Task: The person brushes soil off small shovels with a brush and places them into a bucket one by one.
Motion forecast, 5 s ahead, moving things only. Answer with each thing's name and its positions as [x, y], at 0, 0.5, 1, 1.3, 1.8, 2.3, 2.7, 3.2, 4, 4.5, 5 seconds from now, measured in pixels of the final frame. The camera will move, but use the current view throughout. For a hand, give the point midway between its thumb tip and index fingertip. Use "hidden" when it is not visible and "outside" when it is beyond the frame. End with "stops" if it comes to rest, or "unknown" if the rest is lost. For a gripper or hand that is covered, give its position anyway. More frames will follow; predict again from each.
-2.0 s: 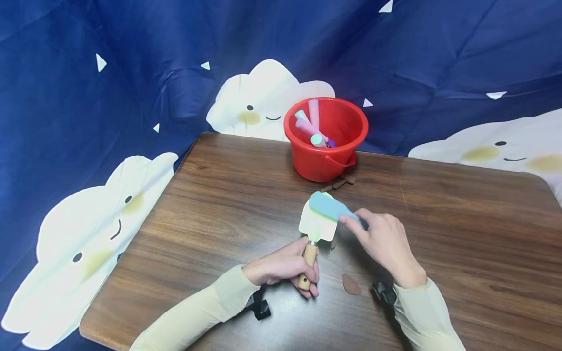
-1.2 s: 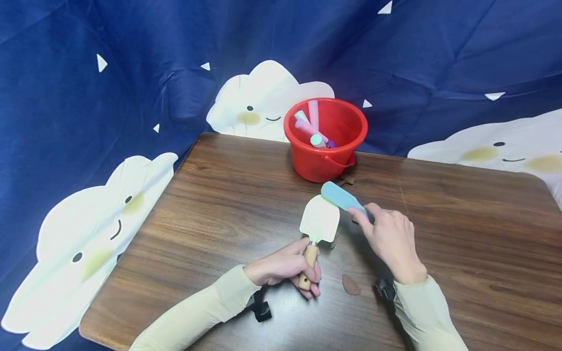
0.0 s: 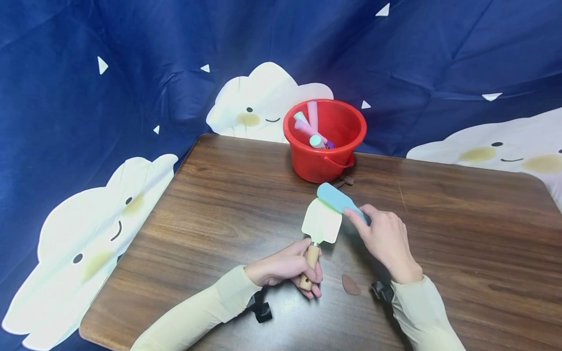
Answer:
light blue brush: [344, 205] [330, 231] [346, 203] [337, 210] [331, 225] [345, 199] [325, 227] [332, 213] [326, 227] [333, 214] [357, 197]
right hand: [357, 215] [346, 241] [360, 215] [352, 221] [347, 235] [359, 209] [343, 237] [349, 223] [344, 238] [348, 223] [368, 206]

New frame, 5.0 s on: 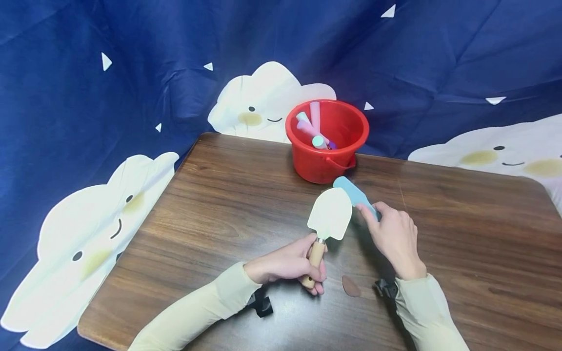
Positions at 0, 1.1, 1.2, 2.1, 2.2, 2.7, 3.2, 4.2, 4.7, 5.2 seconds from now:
small light green shovel with wooden handle: [323, 234] [320, 218] [318, 218] [321, 227] [321, 225] [319, 223] [315, 226] [324, 231] [321, 223] [320, 221]
light blue brush: [359, 199] [373, 194] [370, 195] [335, 217] [341, 212] [353, 201] [332, 220] [329, 219] [350, 200] [371, 193]
left hand: [331, 266] [321, 238] [320, 237] [321, 240] [319, 240] [324, 239] [326, 237] [330, 245] [325, 240] [322, 238]
right hand: [370, 208] [386, 207] [381, 208] [353, 228] [357, 225] [365, 216] [347, 231] [349, 231] [365, 212] [384, 204]

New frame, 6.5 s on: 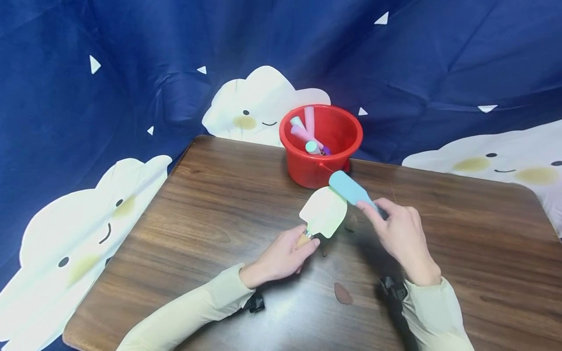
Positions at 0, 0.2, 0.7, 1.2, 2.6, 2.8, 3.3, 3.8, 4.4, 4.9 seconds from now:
light blue brush: [357, 194] [357, 193] [324, 220] [342, 201] [350, 201] [351, 199] [322, 223] [350, 199] [338, 230] [348, 207]
left hand: [322, 244] [324, 245] [326, 246] [328, 252] [326, 257] [326, 255] [325, 253] [323, 256] [318, 245] [318, 254]
right hand: [369, 208] [370, 205] [340, 231] [357, 213] [364, 215] [364, 214] [342, 235] [364, 214] [354, 238] [362, 221]

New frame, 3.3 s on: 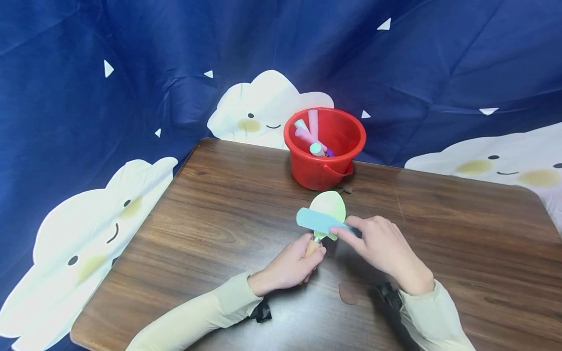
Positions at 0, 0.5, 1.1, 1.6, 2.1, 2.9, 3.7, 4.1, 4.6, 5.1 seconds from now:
small light green shovel with wooden handle: [320, 236] [320, 238] [310, 225] [316, 235] [318, 237] [316, 232] [326, 190] [329, 160] [333, 155] [334, 151]
light blue brush: [327, 223] [354, 199] [342, 230] [352, 208] [334, 220] [366, 203] [368, 215] [372, 215] [375, 215] [377, 217]
left hand: [329, 253] [327, 256] [323, 246] [323, 254] [326, 256] [318, 251] [321, 199] [330, 173] [334, 168] [338, 162]
right hand: [347, 235] [368, 215] [358, 238] [366, 221] [354, 230] [377, 218] [382, 226] [387, 227] [389, 227] [392, 228]

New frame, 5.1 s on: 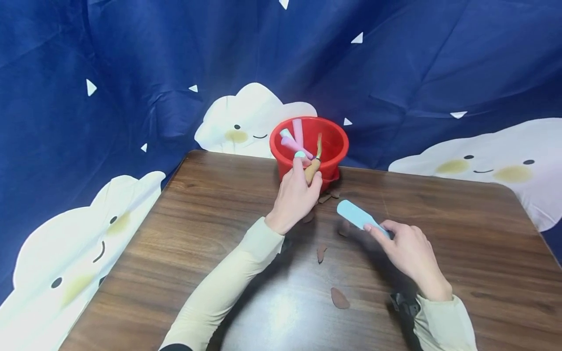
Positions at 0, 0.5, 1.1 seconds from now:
light blue brush: [363, 219] [365, 221] [382, 226]
left hand: [322, 169] [305, 175] [281, 198]
right hand: [378, 230] [379, 232] [395, 234]

